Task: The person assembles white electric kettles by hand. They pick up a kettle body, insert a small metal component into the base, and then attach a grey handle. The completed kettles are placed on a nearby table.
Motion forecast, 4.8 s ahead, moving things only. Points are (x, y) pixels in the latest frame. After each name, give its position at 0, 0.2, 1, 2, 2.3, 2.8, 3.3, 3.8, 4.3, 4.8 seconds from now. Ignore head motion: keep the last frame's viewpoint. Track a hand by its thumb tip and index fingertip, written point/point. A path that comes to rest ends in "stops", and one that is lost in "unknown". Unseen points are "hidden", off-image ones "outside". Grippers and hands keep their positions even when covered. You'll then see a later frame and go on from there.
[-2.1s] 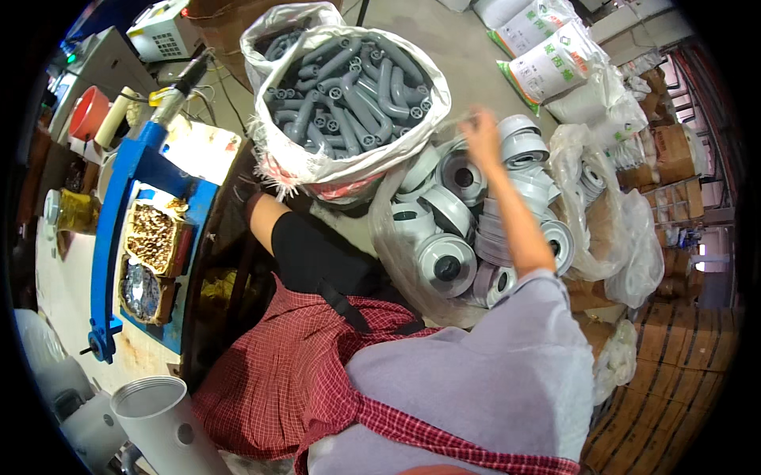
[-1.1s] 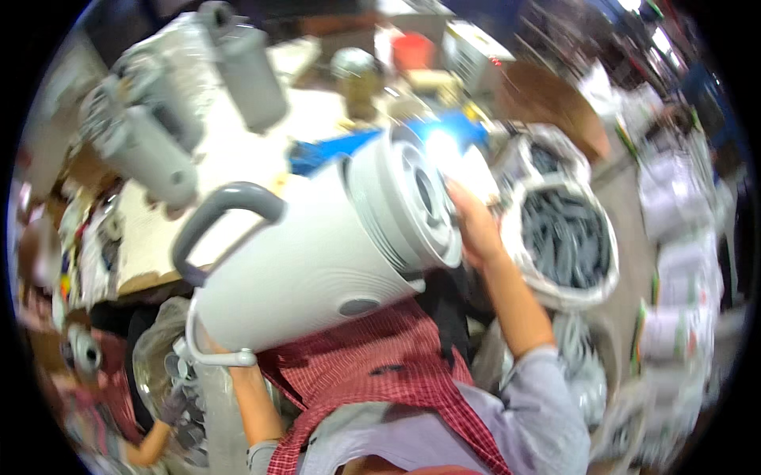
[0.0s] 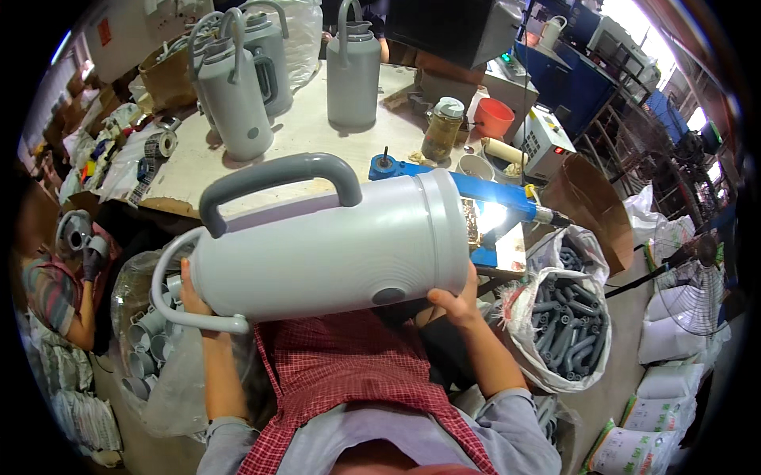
white kettle body with grey side handle: (319, 255) (308, 249) (292, 267) (198, 203) (187, 146) (187, 153) stops
round light grey base cap: (447, 233) (432, 232) (404, 257) (307, 193) (222, 192) stops
white kettle body with carry loop: (353, 76) (353, 76) (353, 76) (353, 76) (353, 76) (339, 91) (290, 154) (350, 281) (334, 290) (307, 293)
left hand: (186, 260)/(202, 246) (185, 242)/(199, 234) (180, 259)/(188, 244) (77, 189)/(93, 193) (160, 83)/(150, 95) (161, 169)/(157, 165) (251, 231)/(245, 231) (259, 196)/(257, 185) (290, 235)/(278, 231) (223, 234)/(215, 255)
right hand: (424, 299)/(442, 228) (404, 310)/(433, 222) (502, 235)/(477, 191) (318, 179)/(331, 152) (348, 52)/(366, 42) (323, 29)/(337, 28) outside (390, 141)/(370, 129) (463, 231)/(467, 228) (468, 234)/(468, 231)

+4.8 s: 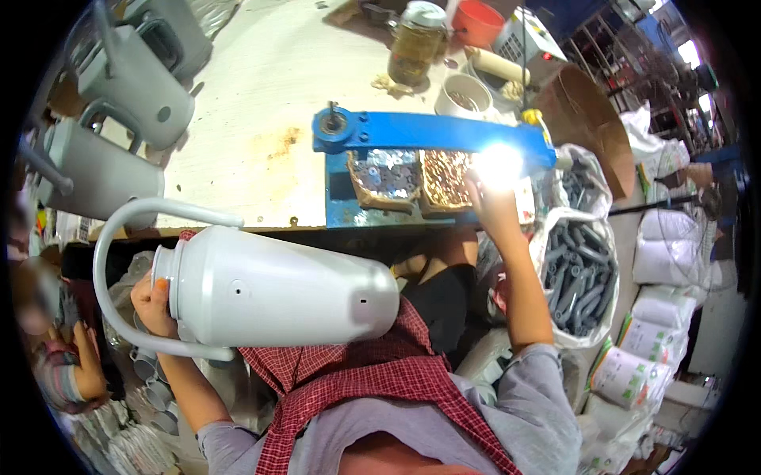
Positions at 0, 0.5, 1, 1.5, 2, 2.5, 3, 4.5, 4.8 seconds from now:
white kettle body with carry loop: (283, 289) (282, 284) (274, 287) (264, 274) (267, 264) (248, 215) (390, 142) (403, 143) (368, 128)
small copper rivet: hidden (333, 116) (332, 110) (339, 100) (339, 100) hidden hidden hidden hidden
small silver washer: hidden hidden hidden (380, 183) (357, 93) (336, 101) hidden hidden hidden
left hand: (162, 279)/(167, 299) (147, 305)/(164, 288) (148, 313)/(159, 289) (147, 317)/(156, 291) (147, 314)/(156, 289) (135, 294)/(146, 269) (231, 165)/(251, 153) (245, 148)/(265, 142) (238, 150)/(251, 137)
right hand: (468, 187)/(468, 182) (339, 107)/(345, 101) (336, 101)/(336, 97) (390, 183)/(383, 177) (378, 111)/(366, 96) (366, 128)/(359, 92) (520, 168)/(522, 151) (517, 168)/(519, 153) (523, 215)/(532, 201)

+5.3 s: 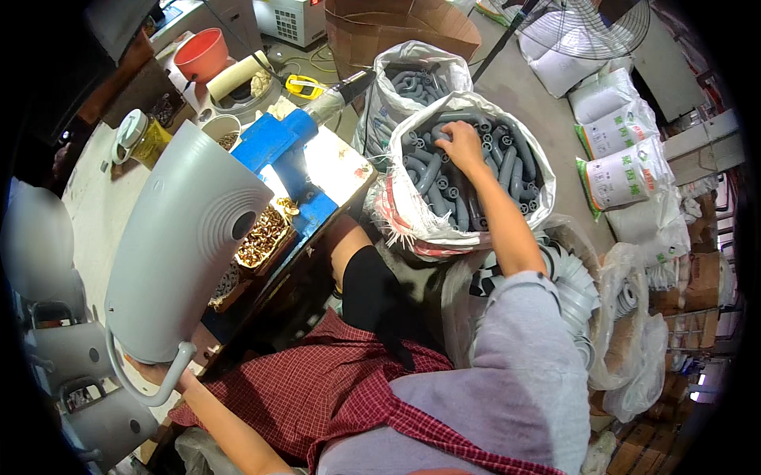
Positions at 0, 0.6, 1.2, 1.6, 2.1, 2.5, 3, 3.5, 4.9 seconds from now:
white kettle body with carry loop: (178, 243) (168, 239) (177, 241) (194, 240) (149, 300) (150, 301) (150, 290) (148, 303) (149, 303)
dark grey curved handle: (433, 160) (424, 172) (425, 133) (203, 187) (117, 278) (108, 269) (128, 347) (97, 289) (107, 286)
left hand: (136, 350)/(129, 341) (124, 350)/(123, 331) (131, 351)/(133, 332) (143, 332)/(155, 323) (135, 336)/(155, 324) (137, 338)/(154, 326) (135, 336)/(154, 322) (135, 334)/(153, 323) (137, 339)/(162, 332)
right hand: (443, 143)/(448, 130) (451, 216)/(450, 196) (421, 164)/(421, 136) (220, 227)/(188, 159) (149, 291)/(127, 293) (123, 283)/(93, 255) (150, 335)/(118, 363) (113, 300)/(89, 285) (122, 296)/(99, 285)

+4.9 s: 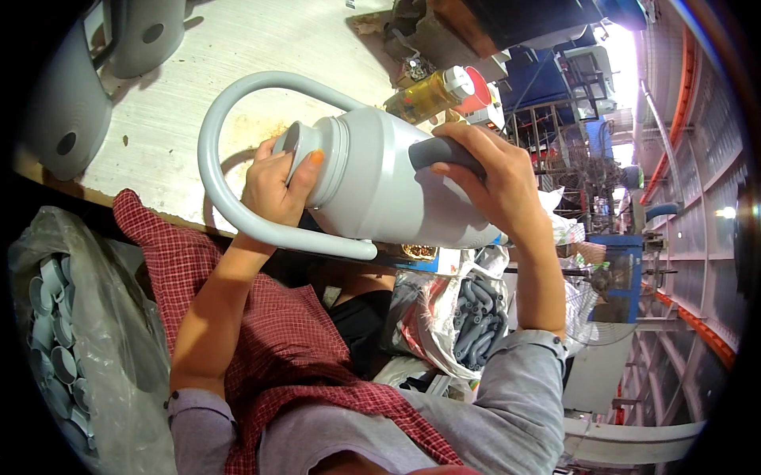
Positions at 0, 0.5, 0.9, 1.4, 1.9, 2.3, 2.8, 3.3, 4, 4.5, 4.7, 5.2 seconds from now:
white kettle body with carry loop: (392, 180) (404, 180) (163, 188) (204, 225) (199, 210) (201, 210) (197, 209) (207, 209) (307, 185) (321, 196) (306, 187) (305, 187)
dark grey curved handle: (454, 154) (459, 124) (96, 64) (136, 107) (118, 106) (120, 99) (113, 94) (133, 104) (281, 70) (278, 51) (270, 62) (281, 61)
small silver washer: hidden hidden hidden hidden hidden hidden (358, 197) (422, 149) hidden hidden hidden hidden
left hand: (319, 155)/(305, 176) (278, 116)/(285, 136) unknown
right hand: (437, 168)/(444, 132) (444, 145)/(453, 111) (445, 231)/(453, 223) (423, 227)/(428, 222) (409, 149)/(411, 145) (393, 153)/(396, 147) (366, 207)/(366, 200) (427, 168)/(438, 157) (434, 197)/(440, 189) (461, 158)/(474, 124) (431, 118)/(435, 75) (429, 141)/(430, 97)

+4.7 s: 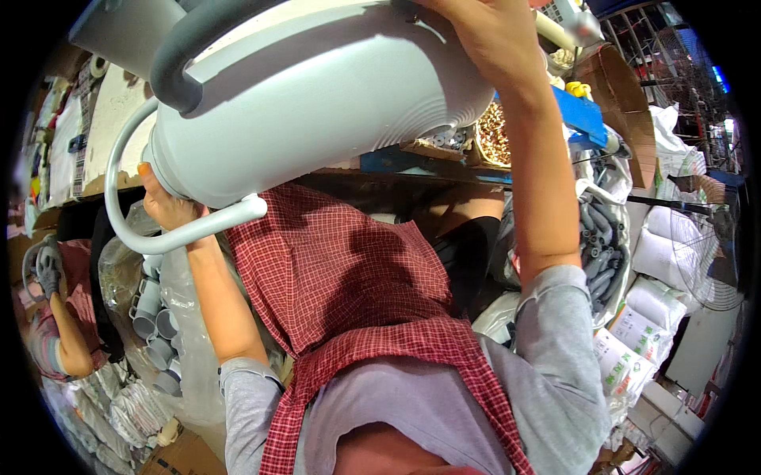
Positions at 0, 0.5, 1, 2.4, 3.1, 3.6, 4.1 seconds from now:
white kettle body with carry loop: (315, 101) (314, 100) (308, 107) (250, 218) (273, 217) (256, 237) (240, 238)
dark grey curved handle: (220, 18) (228, 12) (237, 10) (126, 149) (171, 153) (156, 188) (131, 154)
round light grey base cap: hidden hidden hidden (464, 155) (435, 130) (441, 123) (416, 107)
left hand: (137, 168)/(174, 155) (136, 162)/(171, 152) (136, 170)/(164, 152) (148, 280)/(138, 261) (156, 305)/(156, 279) (134, 351)/(139, 329) (131, 333)/(133, 309)
right hand: outside (410, 1)/outside (408, 4)/outside (499, 278)/(533, 212) (421, 326)/(456, 234) (407, 358)/(403, 261) (391, 318)/(371, 252)

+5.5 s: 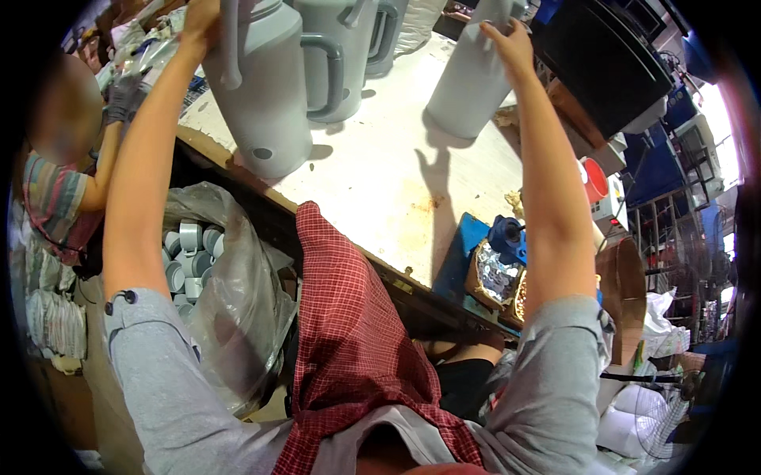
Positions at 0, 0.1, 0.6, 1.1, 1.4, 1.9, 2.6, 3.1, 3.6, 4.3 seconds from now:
white kettle body with carry loop: (262, 93) (362, 130) stops
white kettle body with carry loop: (472, 81) (474, 80) (396, 356) (387, 349) (397, 348) (385, 344) (355, 334) (359, 331) (355, 337) (346, 342)
small copper rivet: hidden hidden hidden hidden hidden (533, 314) (565, 297) (523, 216) stops
left hand: outside outside (316, 182)/(356, 180) (370, 235)/(370, 247) (388, 230)/(378, 249) (367, 250)/(362, 238) (291, 255)/(286, 254) (297, 263)/(293, 258) (285, 266)/(280, 260) (256, 264)/(257, 258)
right hand: (484, 22)/(503, 16) (483, 17)/(490, 12) (482, 178)/(483, 142) (538, 328)/(544, 324) (528, 315)/(532, 315) (530, 319)/(536, 321) (571, 298)/(570, 291) (527, 217)/(528, 213) (523, 214)/(525, 210) (530, 213)/(527, 210)

